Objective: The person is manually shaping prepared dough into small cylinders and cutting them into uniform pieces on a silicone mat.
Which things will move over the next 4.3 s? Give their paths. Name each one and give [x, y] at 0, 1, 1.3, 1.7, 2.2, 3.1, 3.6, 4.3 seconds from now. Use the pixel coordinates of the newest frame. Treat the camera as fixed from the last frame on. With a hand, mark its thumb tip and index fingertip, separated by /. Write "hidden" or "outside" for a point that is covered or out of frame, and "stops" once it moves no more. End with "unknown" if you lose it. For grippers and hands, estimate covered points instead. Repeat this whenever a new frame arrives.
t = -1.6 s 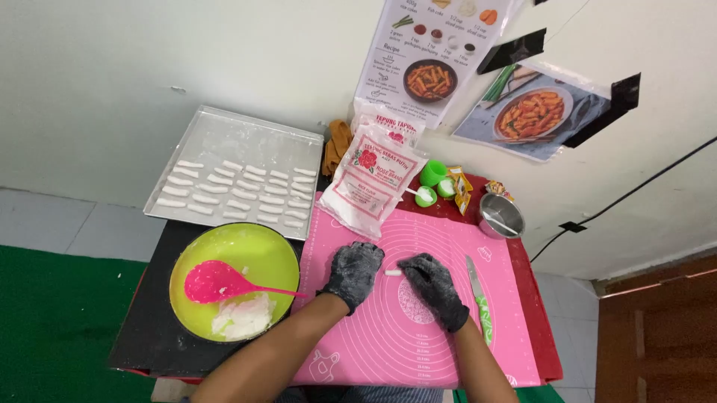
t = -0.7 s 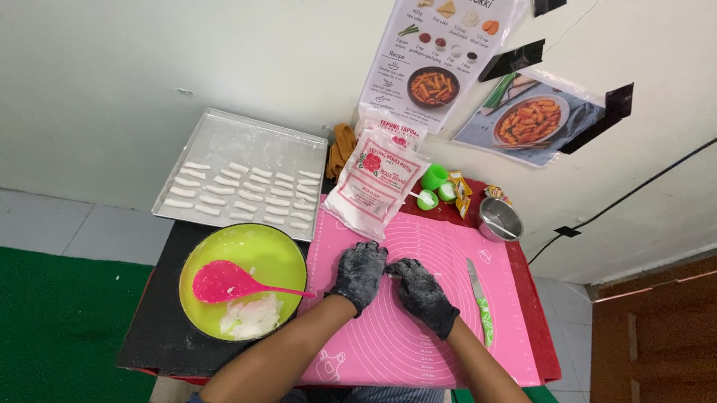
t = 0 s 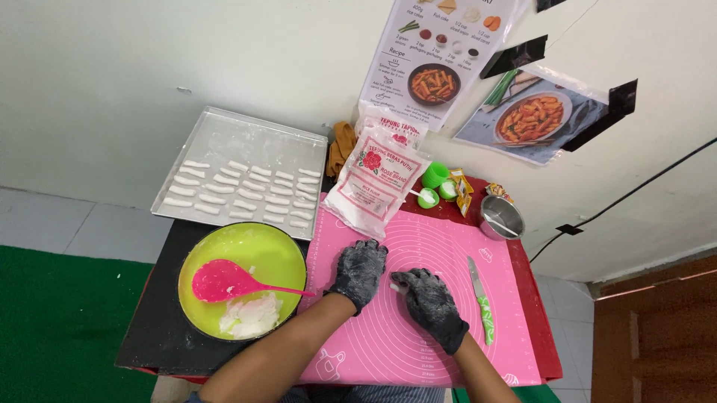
small white dough cylinder: [395, 288] [395, 295] [395, 302] [393, 302] [391, 304] [392, 314] stops
right hand: [401, 285]/[392, 276] [402, 307]/[392, 288] [412, 307]/[401, 289] [404, 320]/[393, 289] [397, 313]/[390, 296] [386, 320]/[390, 295] [390, 322]/[390, 306] [392, 325]/[392, 306]

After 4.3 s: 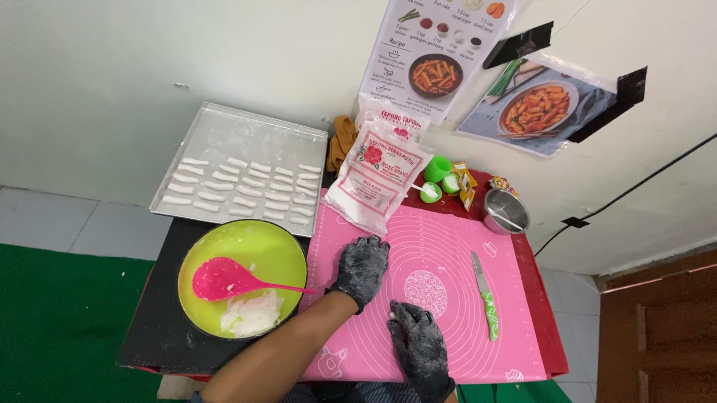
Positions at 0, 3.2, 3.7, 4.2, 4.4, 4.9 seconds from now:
small white dough cylinder: [393, 316] [196, 140] [197, 143] stops
right hand: [394, 322]/[394, 303] [195, 140]/[194, 142] [205, 142]/[205, 140] [200, 143]/[202, 141] [207, 126]/[209, 124] [367, 234]/[362, 225]

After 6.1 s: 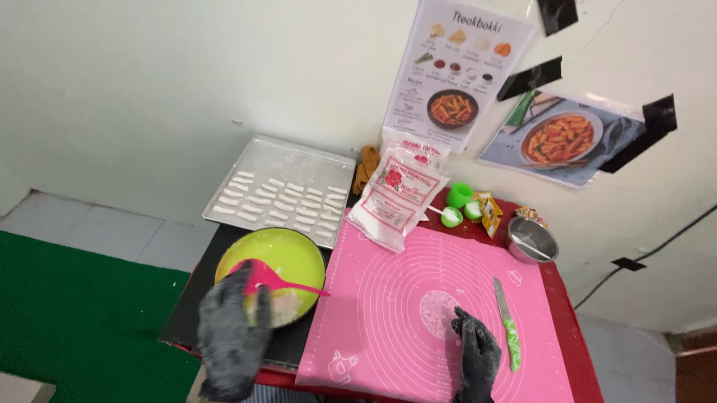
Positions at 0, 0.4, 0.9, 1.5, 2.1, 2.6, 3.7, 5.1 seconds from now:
lime green shallow bowl: [272, 275] [272, 275] [273, 276] [279, 279] [305, 278] stops
pink plastic spoon: [271, 280] [271, 280] [269, 279] [279, 287] [308, 289] [309, 284] [302, 258] [292, 262]
large white dough lump: [282, 306] [282, 306] [279, 308] [288, 313] [311, 316] [313, 311] [320, 313] [320, 313]
left hand: [272, 288]/[252, 263] [224, 277]/[200, 261] [228, 279]/[225, 277] [238, 280]/[235, 265] [261, 277]/[261, 258] [271, 286]/[270, 267] [273, 273]/[269, 255] [276, 286]/[263, 257]
right hand: [468, 319]/[460, 309] [470, 316]/[460, 307] [472, 321]/[462, 310] [465, 319]/[457, 308] [396, 299]/[388, 289] [338, 305]/[327, 289] [334, 290]/[324, 273] [304, 283]/[302, 272]

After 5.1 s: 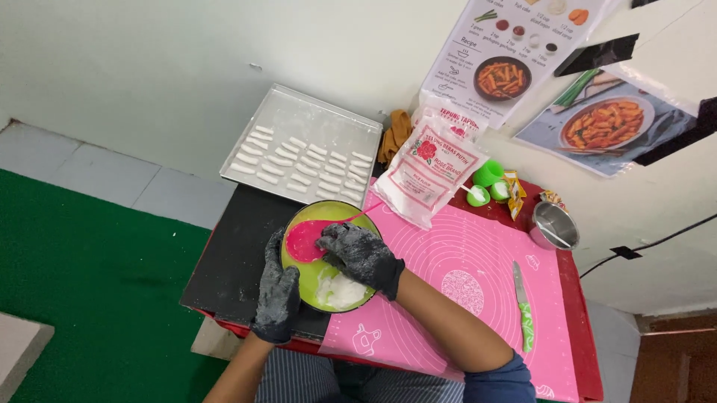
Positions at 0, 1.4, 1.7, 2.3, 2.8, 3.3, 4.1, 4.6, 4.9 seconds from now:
pink plastic spoon: [317, 237] [333, 247] stops
left hand: [303, 263]/[285, 230] [292, 273]/[281, 234] [295, 275]/[284, 233] stops
right hand: [326, 259]/[323, 247] [357, 281]/[340, 268] [361, 298]/[345, 272] [358, 294]/[345, 275] [362, 295]/[351, 282] [363, 291]/[355, 275] [366, 278]/[362, 265] [368, 298]/[364, 269] [361, 291]/[361, 269]

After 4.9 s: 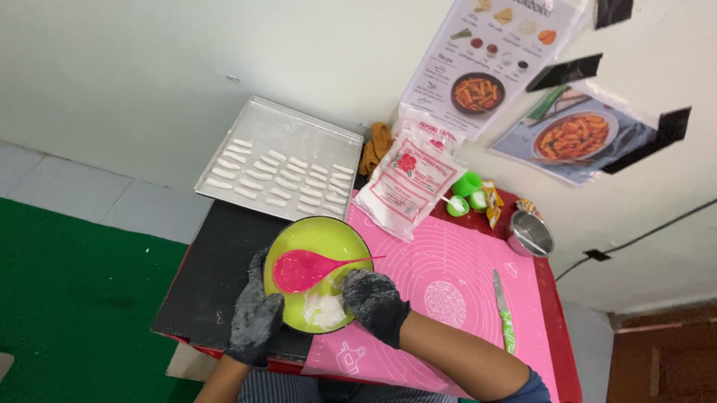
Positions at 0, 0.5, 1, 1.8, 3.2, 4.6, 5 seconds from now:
lime green shallow bowl: [319, 274] [321, 277] [324, 278] [323, 284] [317, 283] [283, 267] [283, 267]
pink plastic spoon: [313, 269] [313, 269] [313, 269] [313, 269] [316, 278] [285, 263] [285, 263]
large white dough lump: [325, 310] [320, 313] [326, 311] [331, 318] [326, 316] [286, 301] [286, 301]
small white dough ball: hidden hidden hidden [360, 278] hidden [429, 257] [446, 252]
left hand: [280, 293]/[266, 249] [283, 294]/[263, 251] [288, 299]/[271, 254] [288, 299]/[268, 253] [281, 301]/[267, 254] [227, 267]/[184, 246] [428, 275]/[414, 242]
right hand: [345, 302]/[345, 280] [343, 306]/[344, 285] [350, 299]/[350, 279] [350, 286]/[349, 269] [360, 283]/[356, 267] [441, 239]/[441, 229] [456, 231]/[443, 241]

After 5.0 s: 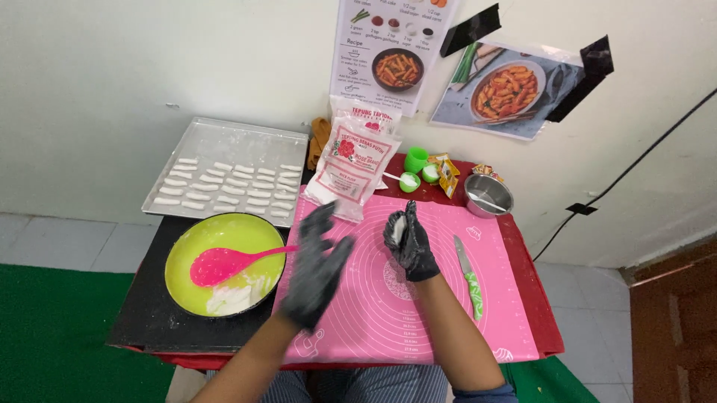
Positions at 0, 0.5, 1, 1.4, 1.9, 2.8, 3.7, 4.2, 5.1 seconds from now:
small white dough ball: [399, 231] [384, 216] [366, 226] [371, 223] [381, 229] [399, 241] [364, 264] [365, 239] [409, 230]
left hand: [348, 243]/[333, 217] [357, 203]/[384, 205] [361, 194]/[378, 201] [370, 200]/[379, 199] [375, 205]/[384, 200] [398, 218]/[406, 208] [322, 192]/[331, 170] [315, 189]/[351, 169] [326, 191]/[356, 175]
right hand: [404, 208]/[394, 220] [419, 209]/[397, 201] [383, 236]/[379, 211] [423, 225]/[408, 191] [441, 213]/[412, 192] [423, 203]/[401, 200] [354, 279]/[348, 254] [360, 246]/[358, 233] [413, 209]/[398, 220]

